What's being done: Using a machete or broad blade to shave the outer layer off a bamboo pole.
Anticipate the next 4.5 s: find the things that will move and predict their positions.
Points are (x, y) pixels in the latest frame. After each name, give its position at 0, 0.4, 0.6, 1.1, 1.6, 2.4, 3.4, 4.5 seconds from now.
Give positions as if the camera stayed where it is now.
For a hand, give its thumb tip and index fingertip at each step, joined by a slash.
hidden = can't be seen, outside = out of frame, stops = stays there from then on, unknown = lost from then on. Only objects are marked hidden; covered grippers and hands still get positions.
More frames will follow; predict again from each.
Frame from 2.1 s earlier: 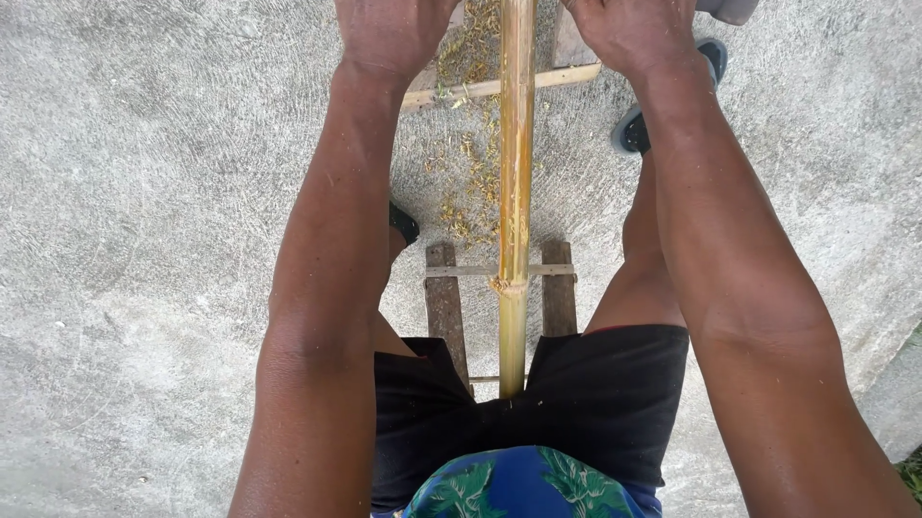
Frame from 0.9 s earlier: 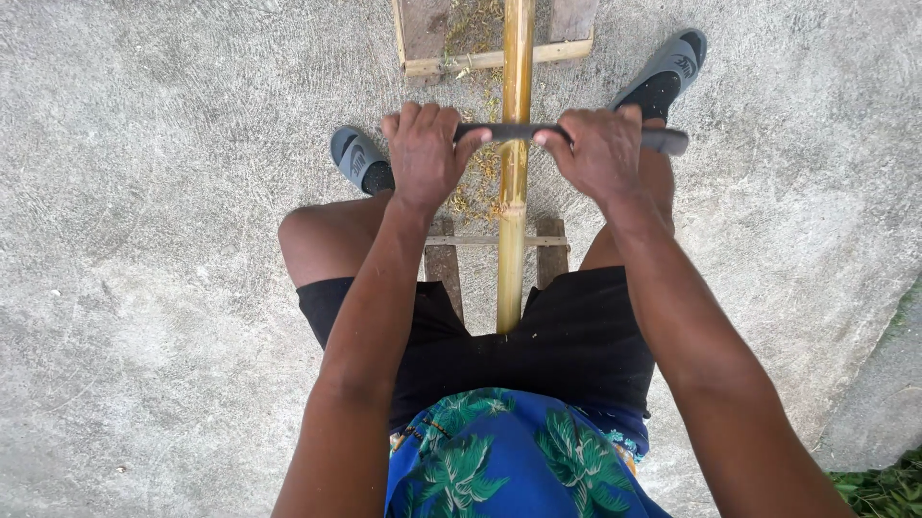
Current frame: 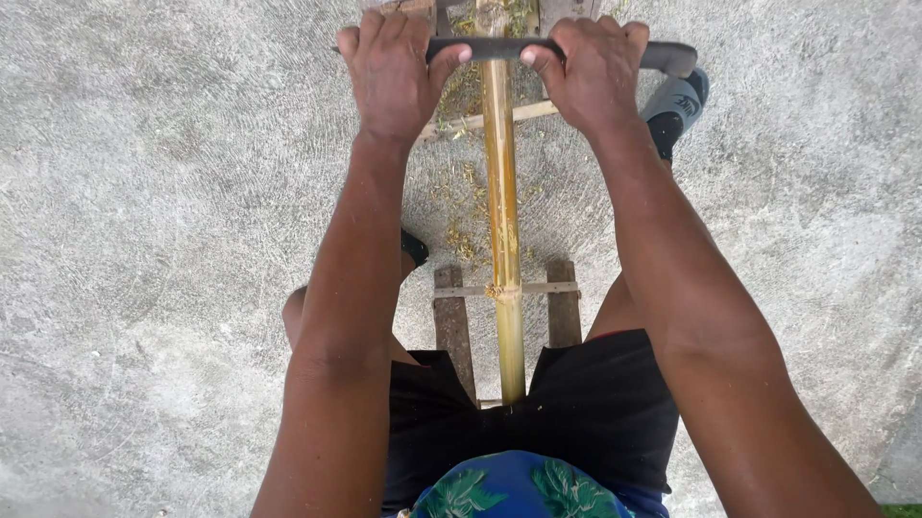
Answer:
machete with dark handle: (516, 49) (511, 104) (511, 137) (527, 268) (503, 66) (497, 147) (498, 49) (500, 138)
left hand: (476, 55)/(430, 51) (472, 109)/(427, 105) (472, 148)/(430, 144) (485, 277)/(452, 277) (477, 66)/(427, 62) (470, 153)/(427, 146) (472, 47)/(428, 33) (479, 142)/(438, 132)
right hand: (523, 54)/(557, 66) (515, 107)/(547, 116) (514, 142)/(548, 146) (529, 271)/(555, 273) (521, 73)/(548, 89) (512, 152)/(538, 158) (517, 58)/(543, 71) (517, 141)/(542, 153)

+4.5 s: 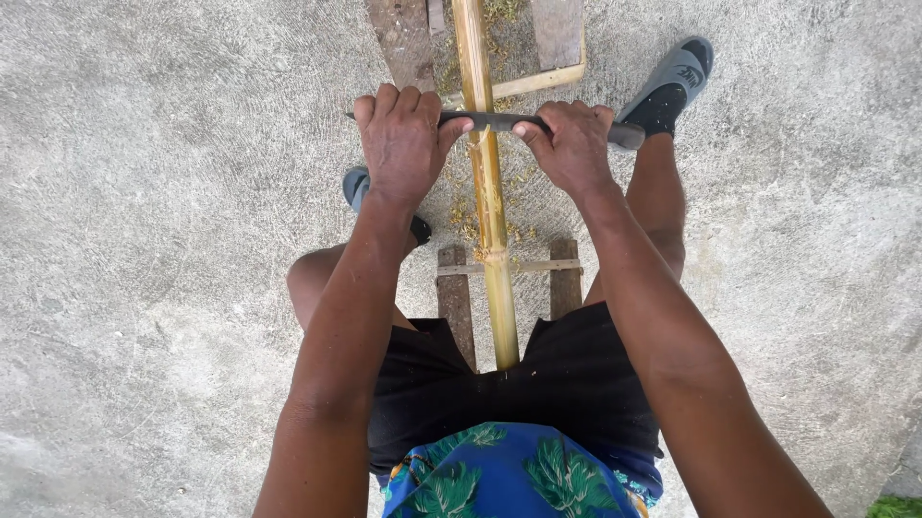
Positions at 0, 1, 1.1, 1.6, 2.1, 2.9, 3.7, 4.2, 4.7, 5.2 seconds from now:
machete with dark handle: (496, 122) (511, 208) (509, 193) (512, 212) (517, 240) outside (523, 13) (510, 22) (508, 132) (519, 256)
partly shaved bamboo pole: (486, 170) (486, 170) (486, 170) (486, 170) (486, 170) (504, 138) (503, 151) stops
left hand: (473, 126)/(434, 117) (483, 213)/(448, 214) (479, 199)/(441, 206) (483, 213)/(448, 213) (483, 249)/(455, 236) (525, 206)/(495, 201) unknown
right hand: (513, 125)/(539, 137) (524, 213)/(546, 217) (523, 194)/(549, 205) (525, 204)/(550, 216) (531, 242)/(555, 246) (578, 43)/(592, 76) unknown

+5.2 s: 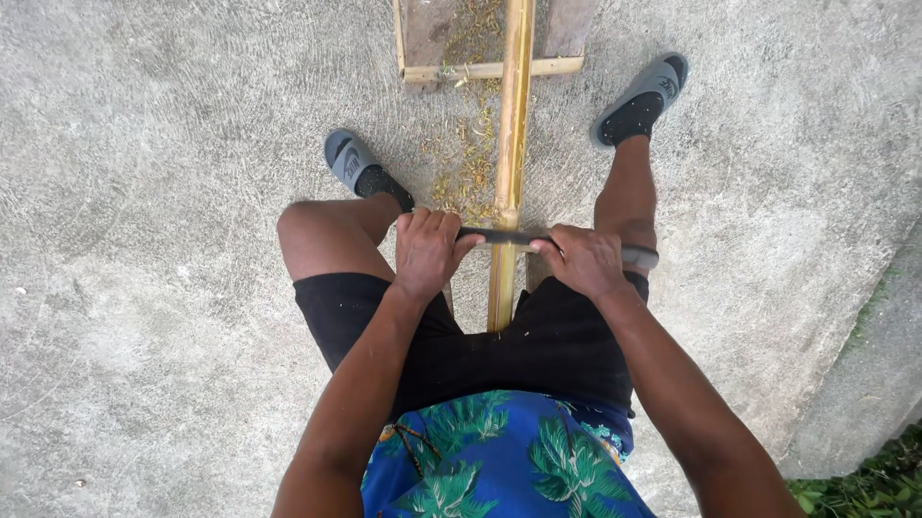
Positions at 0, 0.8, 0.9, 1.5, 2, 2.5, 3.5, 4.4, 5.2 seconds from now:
machete with dark handle: (524, 239) outside outside (531, 5) (536, 1) (534, 43) (531, 235) (523, 236) (509, 249)
left hand: (486, 235)/(454, 230) outside outside outside outside (496, 56)/(455, 46) (497, 240)/(467, 235) (464, 242)/(452, 229) (451, 229)/(431, 232)
right hand: (533, 237)/(561, 245) outside outside (545, 15)/(567, 32) (546, 7)/(568, 21) (545, 59)/(567, 75) (543, 242)/(558, 242) (540, 249)/(546, 236) (551, 236)/(568, 246)

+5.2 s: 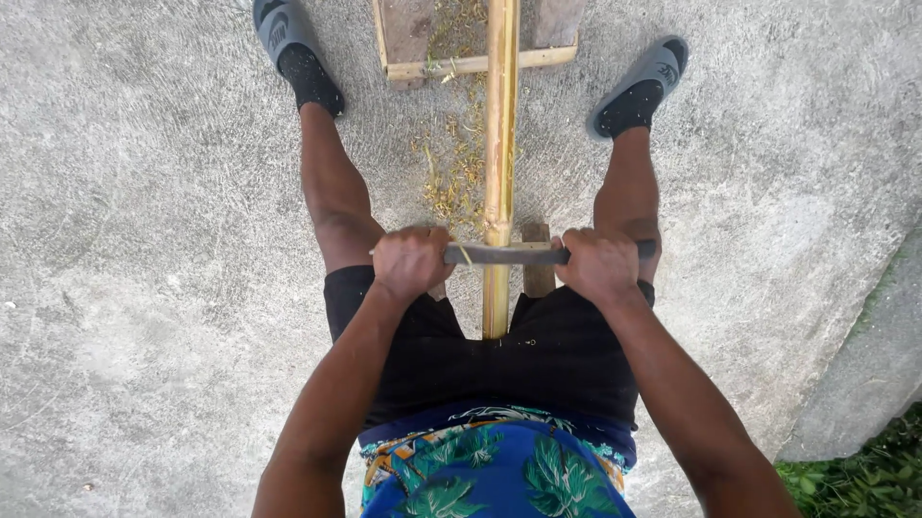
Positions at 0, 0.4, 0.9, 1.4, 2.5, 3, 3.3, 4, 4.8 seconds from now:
machete with dark handle: (513, 256) (507, 266) (508, 248) (507, 271) (518, 233) (522, 184) (527, 87) (521, 218) (494, 200)
left hand: (454, 237)/(433, 239) (444, 241)/(426, 248) (442, 225)/(429, 233) (437, 243)/(427, 249) (449, 226)/(432, 235) (450, 174)/(434, 190) (442, 85)/(429, 92) (446, 197)/(430, 208) (431, 183)/(414, 195)
right hand: (556, 241)/(574, 252) (555, 250)/(565, 253) (552, 235)/(561, 236) (554, 248)/(570, 260) (565, 237)/(571, 238) (578, 193)/(584, 190) (588, 93)/(596, 86) (568, 205)/(578, 209) (543, 198)/(548, 204)

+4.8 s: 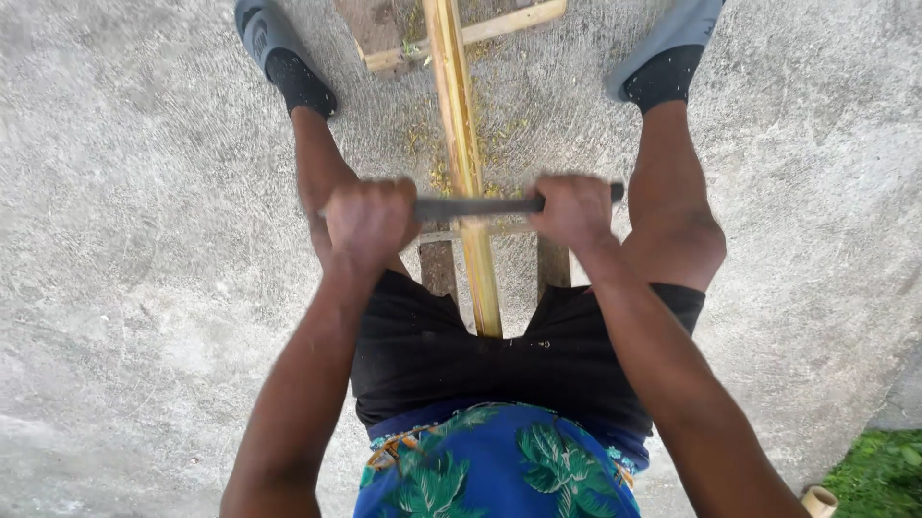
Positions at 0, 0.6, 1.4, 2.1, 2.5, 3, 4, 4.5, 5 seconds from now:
machete with dark handle: (478, 207) (483, 248) (474, 219) (472, 207) (481, 216) (484, 205) (482, 220) (475, 135) (485, 181)
left hand: (409, 200)/(393, 215) (408, 240)/(399, 247) (417, 209)/(403, 221) (406, 193)/(395, 204) (413, 220)/(401, 223) (425, 209)/(405, 218) (408, 213)/(401, 217) (399, 118)/(383, 139) unknown
right hand: (532, 196)/(539, 201) (529, 237)/(534, 236) (526, 214)/(530, 214) (531, 196)/(534, 197) (539, 204)/(543, 206) (540, 197)/(544, 195) (537, 210)/(539, 205) (539, 132)/(546, 133) unknown

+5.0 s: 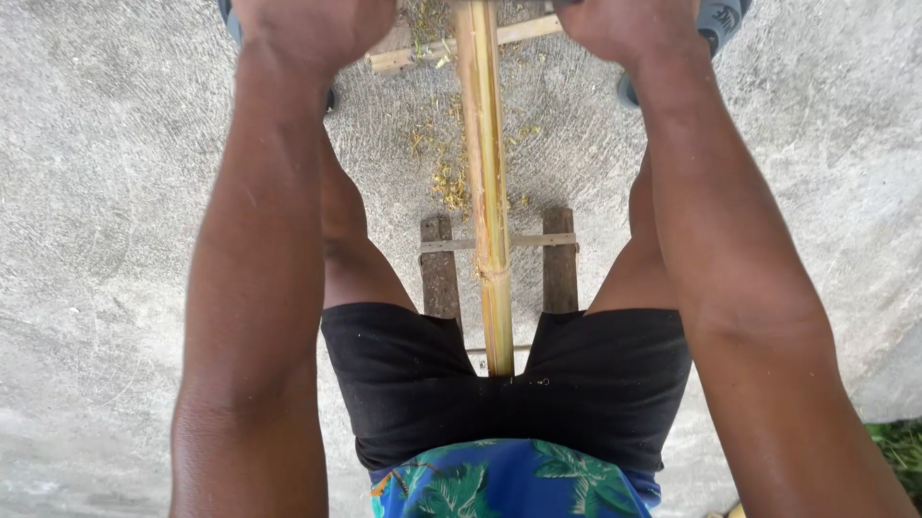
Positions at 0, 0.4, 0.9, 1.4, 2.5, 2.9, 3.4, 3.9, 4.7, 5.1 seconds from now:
machete with dark handle: (496, 214) (502, 253) (492, 151) (500, 25) (557, 162) (546, 231) (508, 313) (519, 296) (505, 234) (510, 284)
partly shaved bamboo pole: (487, 170) (487, 170) (487, 170) (487, 170) (508, 180) (520, 170) (501, 167) stops

